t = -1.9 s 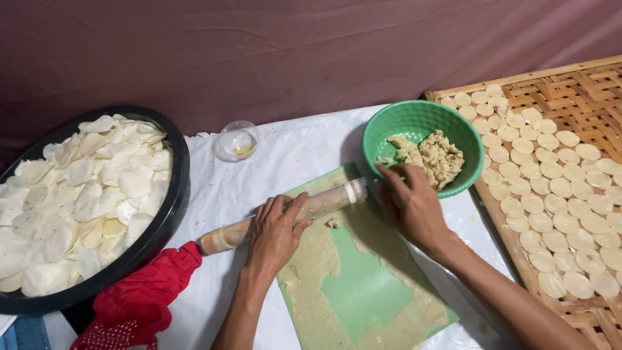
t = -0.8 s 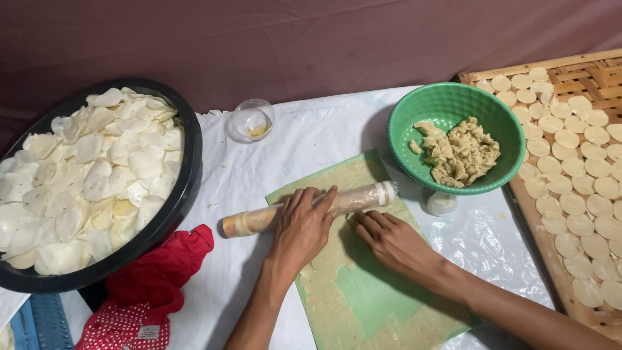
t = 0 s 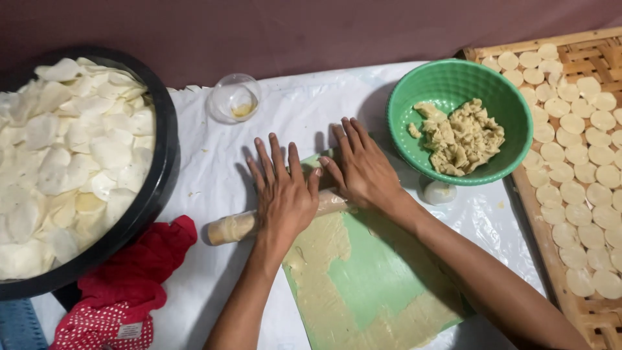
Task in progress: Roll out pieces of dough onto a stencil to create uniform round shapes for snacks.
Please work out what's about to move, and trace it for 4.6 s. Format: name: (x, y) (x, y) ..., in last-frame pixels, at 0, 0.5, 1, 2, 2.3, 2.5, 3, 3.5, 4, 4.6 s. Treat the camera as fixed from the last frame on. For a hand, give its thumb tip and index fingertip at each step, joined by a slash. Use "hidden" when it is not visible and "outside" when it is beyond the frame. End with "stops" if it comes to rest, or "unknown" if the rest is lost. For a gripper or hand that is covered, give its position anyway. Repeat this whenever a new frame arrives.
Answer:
plastic-wrapped wooden rolling pin: (303, 209) (301, 210) (310, 236) (307, 229) (314, 230) (315, 230) (312, 226) (314, 221) (314, 229) (315, 228)
left hand: (317, 172)/(291, 147) (319, 182)/(297, 150) (330, 215)/(311, 186) (328, 199)/(304, 174) (336, 206)/(312, 178) (335, 203)/(310, 176) (330, 195)/(307, 171) (330, 191)/(308, 167) (338, 209)/(316, 177) (346, 205)/(317, 178)
right hand: (322, 159)/(335, 127) (321, 173)/(333, 130) (334, 211)/(340, 166) (338, 186)/(335, 159) (339, 191)/(339, 191) (339, 194)/(341, 192) (355, 193)/(358, 181) (382, 233)/(379, 223) (384, 259)/(372, 227) (342, 171)/(346, 141)

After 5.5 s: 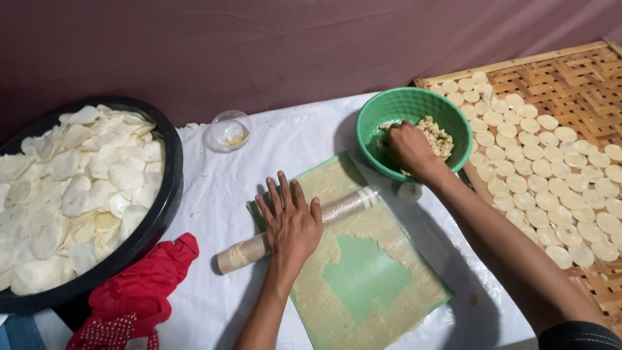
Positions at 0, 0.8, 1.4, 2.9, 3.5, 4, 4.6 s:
small piece of dough: (383, 144) hidden hidden (337, 238) hidden hidden hidden
left hand: (316, 200)/(294, 183) (310, 203)/(288, 184) (319, 216)/(295, 193) (311, 213)/(289, 192) (311, 194)/(292, 176) stops
right hand: (391, 143)/(395, 143) (332, 244)/(332, 237) (339, 248)/(336, 238) (315, 199)/(315, 167) (373, 137)/(374, 126) (385, 128)/(391, 134) (384, 135)/(393, 141)

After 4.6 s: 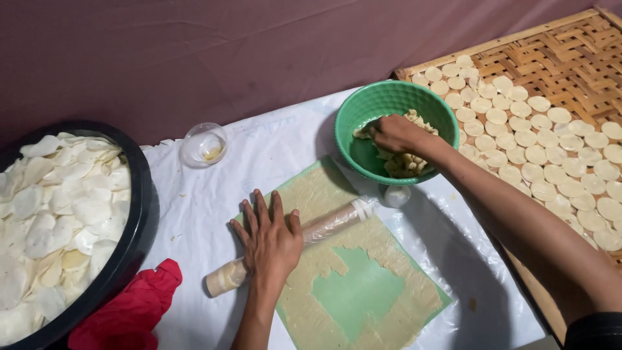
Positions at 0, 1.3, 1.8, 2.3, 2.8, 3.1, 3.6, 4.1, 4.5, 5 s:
plastic-wrapped wooden rolling pin: (290, 245) (286, 242) (285, 242) (285, 242) (266, 239) (261, 244) (258, 257) (267, 277) (270, 273) (280, 281)
green stencil sheet coated with dough: (342, 261) (342, 261) (342, 261) (337, 265) (310, 262) (302, 257) stops
small piece of dough: (364, 132) (321, 231) (306, 240) (278, 246) (278, 246) (278, 246) (278, 246) hidden hidden hidden
left hand: (294, 213)/(274, 194) (292, 205)/(266, 189) (291, 210)/(264, 191) (290, 208)/(264, 188) (276, 211)/(247, 192) (277, 233)/(257, 213) (267, 242)/(251, 235) (292, 257)/(266, 235) (298, 254)/(268, 234) (317, 273)/(281, 247)
right hand: (371, 135)/(381, 140) (346, 250)/(342, 247) (341, 262)/(337, 249) outside/(379, 287) outside/(331, 308) (327, 244)/(305, 212) (318, 230)/(314, 217) (292, 234)/(288, 198) (292, 234)/(285, 197) (304, 253)/(297, 215)

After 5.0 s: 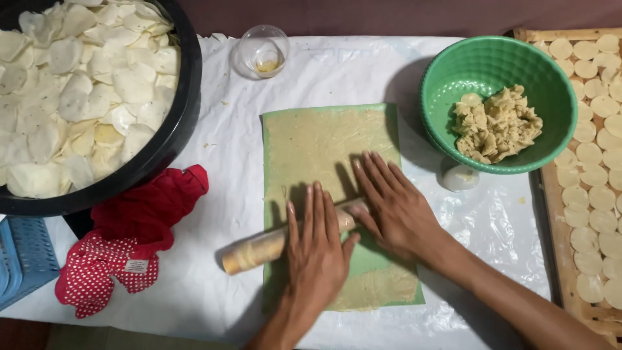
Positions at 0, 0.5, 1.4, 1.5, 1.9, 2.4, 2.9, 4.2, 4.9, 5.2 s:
plastic-wrapped wooden rolling pin: (317, 227) (316, 212) (303, 187) (301, 187) (303, 189) (307, 186) (308, 185) (324, 217) (326, 235) (327, 216)
small piece of dough: hidden hidden hidden hidden (482, 126) (368, 203) (362, 202) (382, 211) (381, 221) (380, 226)
left hand: (358, 231)/(328, 193) (357, 205)/(331, 163) (327, 149)/(294, 122) (328, 149)/(294, 121) (327, 152)/(294, 123) (329, 149)/(297, 122) (329, 149)/(297, 122) (357, 220)/(346, 184) (355, 223)/(328, 186) (341, 190)/(316, 158)
right hand: (350, 208)/(353, 165) (369, 185)/(370, 146) (497, 123)/(497, 129) (497, 121)/(500, 126) (486, 135)/(484, 119) (376, 209)/(376, 204) (357, 209)/(364, 203) (403, 234)/(391, 208) (372, 196)/(373, 158) (360, 169)/(367, 126)

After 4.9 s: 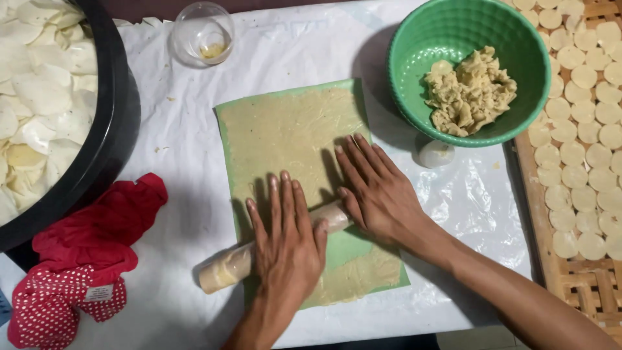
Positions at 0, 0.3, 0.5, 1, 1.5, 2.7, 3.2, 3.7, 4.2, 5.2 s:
plastic-wrapped wooden rolling pin: (297, 237) (297, 215) (304, 252) (308, 257) (293, 207) (289, 196) (286, 208) (283, 178) (281, 182) (261, 205)
small piece of dough: hidden hidden hidden hidden hidden (486, 63) (360, 197) (285, 219) (288, 218) (292, 215)
left hand: (327, 220)/(295, 183) (309, 185)/(279, 153) (341, 247)/(306, 213) (349, 264)/(316, 223) (292, 149)/(246, 127) (296, 142)/(255, 114) (326, 207)/(318, 170) (270, 159)/(267, 140) (276, 168)/(271, 152) (262, 177)/(240, 153)
right hand: (342, 190)/(340, 148) (327, 162)/(330, 113) (349, 230)/(356, 182) (359, 246)/(360, 200) (470, 95)/(471, 73) (500, 53)/(497, 58) (370, 209)/(359, 203) (288, 224)/(289, 222) (286, 240)/(292, 230) (312, 246)/(296, 217)

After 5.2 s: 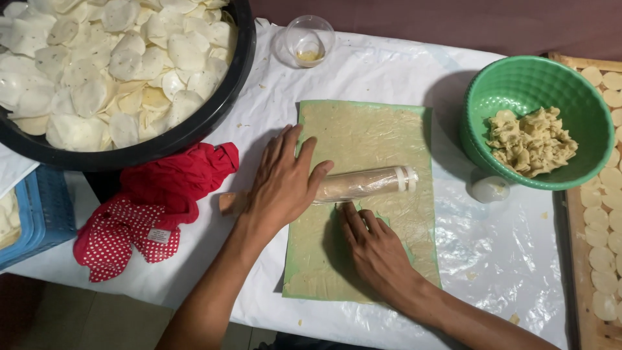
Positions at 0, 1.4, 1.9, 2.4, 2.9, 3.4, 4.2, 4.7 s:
plastic-wrapped wooden rolling pin: (319, 190) (320, 206) (319, 205) (322, 194) (321, 194) (322, 193) (315, 188) (318, 187)
small piece of dough: hidden hidden hidden hidden hidden (559, 110) (449, 183) (341, 200)
left hand: (328, 164)/(310, 140) (341, 211)/(321, 176) (346, 210)/(320, 173) (349, 167)/(322, 131) (348, 169)/(322, 131) (345, 169)/(320, 130) (342, 158)/(312, 126) (342, 157)/(313, 125)
right hand: (351, 240)/(343, 209) (338, 191)/(345, 152) (338, 197)/(344, 150) (546, 103)/(551, 93) (558, 112)/(553, 107) (567, 123)/(567, 113) (443, 185)/(457, 169) (340, 217)/(340, 209)

